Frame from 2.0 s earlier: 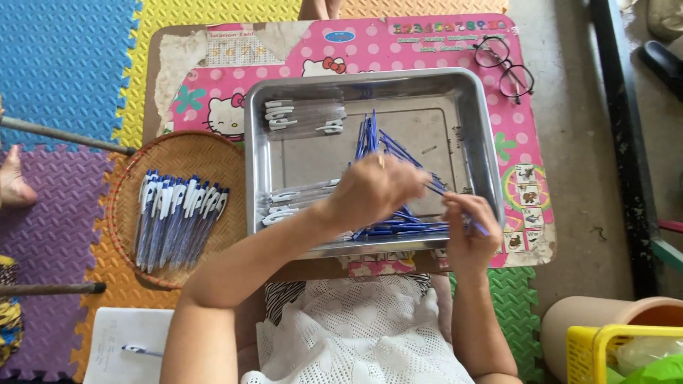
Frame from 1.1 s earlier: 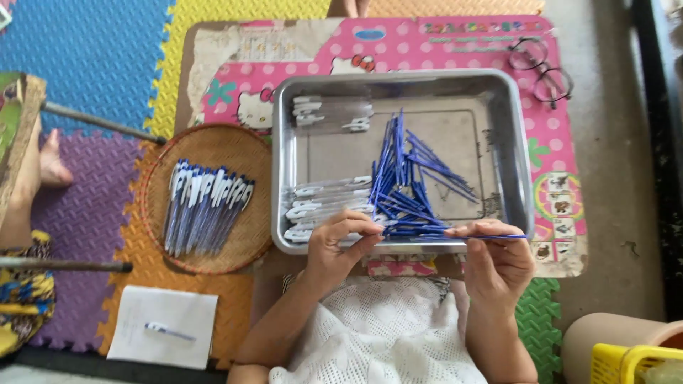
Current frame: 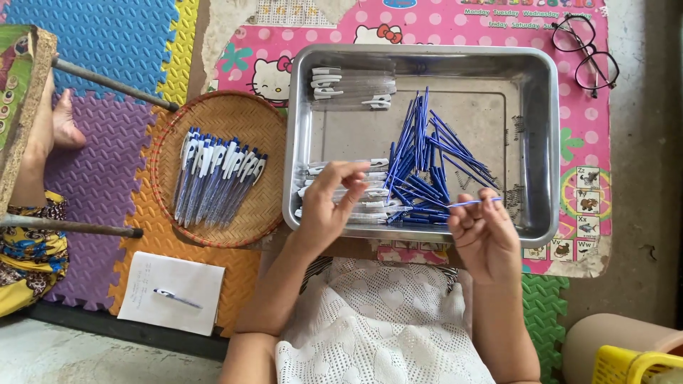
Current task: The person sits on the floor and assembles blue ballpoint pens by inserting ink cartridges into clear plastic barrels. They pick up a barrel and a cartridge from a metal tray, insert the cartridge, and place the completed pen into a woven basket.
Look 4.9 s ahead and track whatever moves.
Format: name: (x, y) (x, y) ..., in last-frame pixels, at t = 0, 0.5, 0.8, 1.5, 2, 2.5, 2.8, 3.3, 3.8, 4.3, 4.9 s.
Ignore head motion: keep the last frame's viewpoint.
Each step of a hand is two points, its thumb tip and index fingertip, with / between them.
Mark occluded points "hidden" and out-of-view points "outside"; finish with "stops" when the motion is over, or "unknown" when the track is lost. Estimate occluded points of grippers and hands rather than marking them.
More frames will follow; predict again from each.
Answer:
blue ink cartridge: (475, 202) (497, 199) (499, 200) (484, 220) (468, 205) (505, 207) (494, 222) (439, 233) hidden hidden hidden
clear pen barrel with white clip: hidden hidden hidden hidden hidden (364, 152) (384, 185) (384, 240) (364, 224) stops
blue pen push button: hidden hidden hidden hidden hidden hidden hidden hidden hidden (445, 187) (480, 207)
left hand: (369, 188)/(372, 170) (364, 160)/(373, 154) (388, 155)/(383, 148) (413, 212)/(419, 208) (398, 190)/(406, 174) (351, 161)/(366, 157) (367, 188)/(389, 183) (381, 242)/(399, 234) (364, 236)/(373, 219) stops
right hand: (485, 206)/(481, 197) (508, 204)/(504, 193) (511, 206)/(507, 195) (499, 224)/(501, 219) (478, 210)/(471, 201) (516, 213)/(511, 205) (502, 226)/(502, 225) (426, 240)/(433, 219) (456, 188)/(454, 168) (451, 203)/(446, 182) (488, 211)/(490, 180)

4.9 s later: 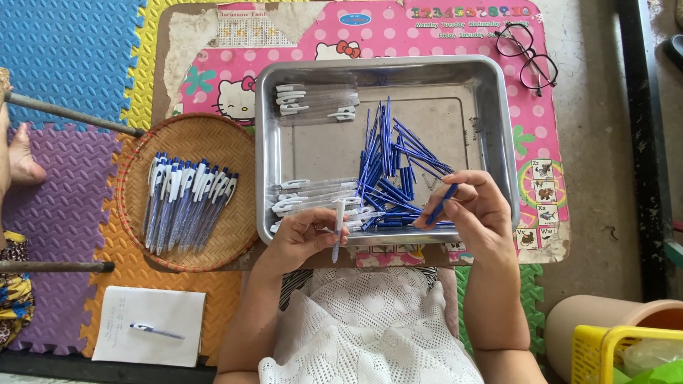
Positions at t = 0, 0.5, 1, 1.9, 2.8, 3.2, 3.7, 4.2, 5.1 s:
clear pen barrel with white clip: (338, 230) (379, 257) (384, 271) (388, 260) (389, 257) (385, 254) (390, 261) (388, 263) (399, 242)
blue pen push button: (441, 204) (428, 208) (428, 218) (421, 200) (414, 196) (405, 194) (422, 201) (420, 198) (415, 192)
left hand: (337, 239)/(344, 220) (374, 264)/(390, 243) (377, 279)/(396, 257) (383, 261)/(405, 241) (385, 259)/(406, 238) (381, 255)/(400, 233) (385, 263)/(408, 242) (384, 264)/(406, 243) (395, 256)/(408, 228)
right hand: (448, 207)/(447, 177) (443, 208)/(443, 184) (443, 213)/(433, 199) (443, 204)/(424, 187) (436, 212)/(418, 184) (427, 214)/(408, 189) (430, 197)/(423, 191) (437, 211)/(418, 204) (412, 233)/(402, 188)

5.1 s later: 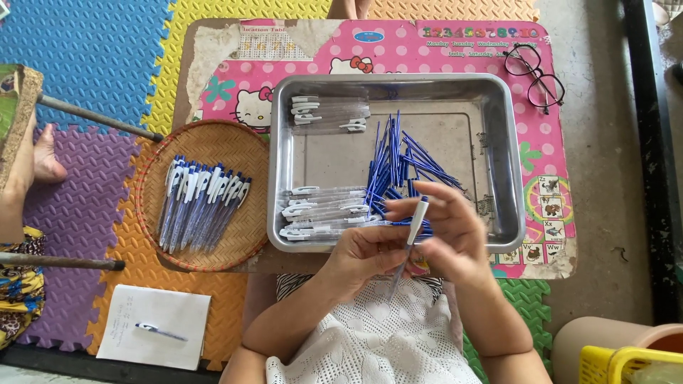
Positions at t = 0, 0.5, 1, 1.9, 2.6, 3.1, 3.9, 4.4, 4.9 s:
clear pen barrel with white clip: (408, 247) (400, 235) (395, 254) (145, 196) (160, 183) hidden hidden hidden hidden
blue pen push button: (425, 199) (414, 214) hidden hidden hidden hidden hidden hidden hidden
blue ink cartridge: hidden hidden hidden hidden hidden hidden (438, 199) (534, 192) (524, 188)
left hand: (403, 261)/(417, 234) (389, 260)/(394, 234) (383, 265)/(386, 250) (154, 205)/(145, 196) (187, 180)/(175, 165) (373, 164)/(364, 158) (426, 193)/(426, 191) (468, 143)/(469, 144) (448, 154)/(458, 152)
right hand: (421, 237)/(413, 194) (390, 242)/(381, 217) (425, 234)/(406, 248) (446, 206)/(447, 174) (450, 200)/(450, 184) (455, 195)/(450, 188) (448, 211)/(447, 201) (557, 196)/(550, 190) (554, 197)/(542, 187)

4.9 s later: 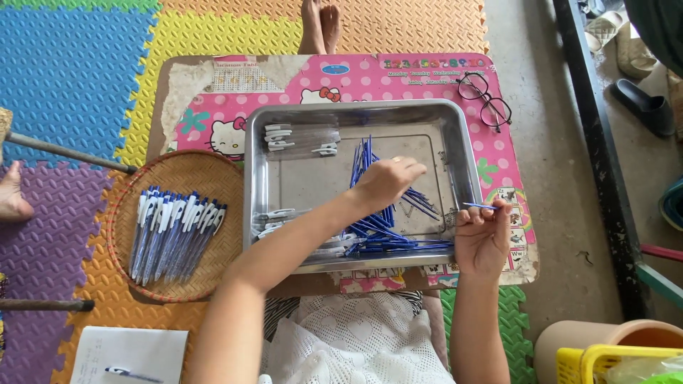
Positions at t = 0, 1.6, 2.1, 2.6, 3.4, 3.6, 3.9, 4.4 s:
blue ink cartridge: (482, 206) hidden hidden hidden (363, 240) (379, 235) (401, 222) (420, 213)
left hand: (414, 178)/(422, 176) (339, 241)/(340, 237) (337, 240)/(338, 236) (333, 240)/(336, 233) (342, 248)/(344, 239) (357, 245)/(357, 240) (358, 249)/(355, 217) (296, 225)/(302, 213)

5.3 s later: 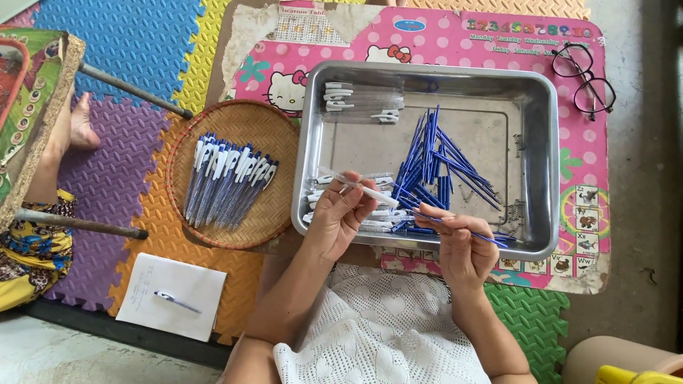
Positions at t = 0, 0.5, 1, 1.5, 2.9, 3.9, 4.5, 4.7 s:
clear pen barrel with white clip: (361, 188) (364, 198) (416, 219) (396, 268) (382, 227) (382, 225) (404, 238) (404, 238)
blue ink cartridge: (461, 230) (463, 226) (486, 227) (426, 261) hidden hidden hidden hidden
blue pen push button: hidden hidden hidden hidden hidden hidden (436, 239) (455, 227)
left hand: (358, 189)/(356, 175) (367, 202)/(361, 193) (360, 225)/(348, 183) (388, 265)/(400, 259) (385, 232)/(398, 221) (384, 231)/(396, 222) (406, 243)/(419, 230) (409, 246)/(421, 233)
right hand: (468, 230)/(450, 224) (469, 227)/(450, 223) (479, 232)/(472, 217) (406, 268)/(399, 259) (447, 194)/(444, 193) (463, 200)/(460, 193) (448, 242)/(449, 226) (467, 230)/(456, 222)

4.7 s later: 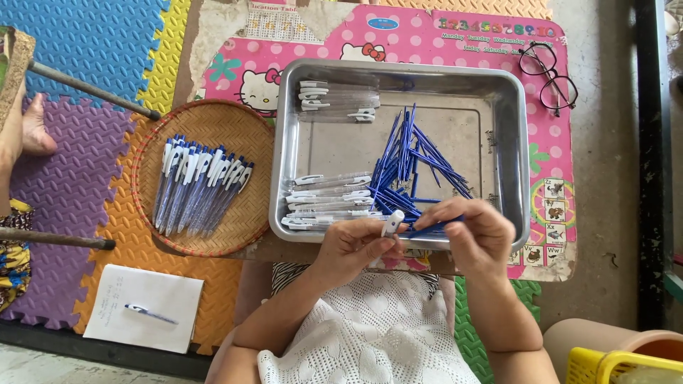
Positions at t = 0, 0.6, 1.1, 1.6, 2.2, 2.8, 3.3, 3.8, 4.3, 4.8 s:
clear pen barrel with white clip: (385, 237) (394, 250) (396, 253) (410, 249) (405, 246) (415, 255) (409, 250) (410, 232) (408, 242) (404, 238)
blue pen push button: (435, 224) (444, 226) (433, 232) (445, 210) (436, 206) (445, 217) (438, 211) (433, 207) (442, 235) (439, 222)
left hand: (390, 244)/(402, 230) (397, 257)/(407, 238) (405, 261)/(416, 238) (409, 276)/(427, 249) (402, 272)/(421, 247) (411, 282)/(430, 261) (405, 276)/(424, 257) (402, 251)/(407, 246) (390, 248)/(393, 235) (389, 257)/(398, 236)
right hand: (447, 226)/(436, 219) (446, 226)/(440, 221) (428, 232)/(418, 236) (461, 207)/(433, 203) (474, 219)/(444, 199) (458, 208)/(444, 205) (446, 211)/(436, 202) (397, 236)/(413, 188) (447, 229)/(413, 255) (396, 241)/(402, 223)

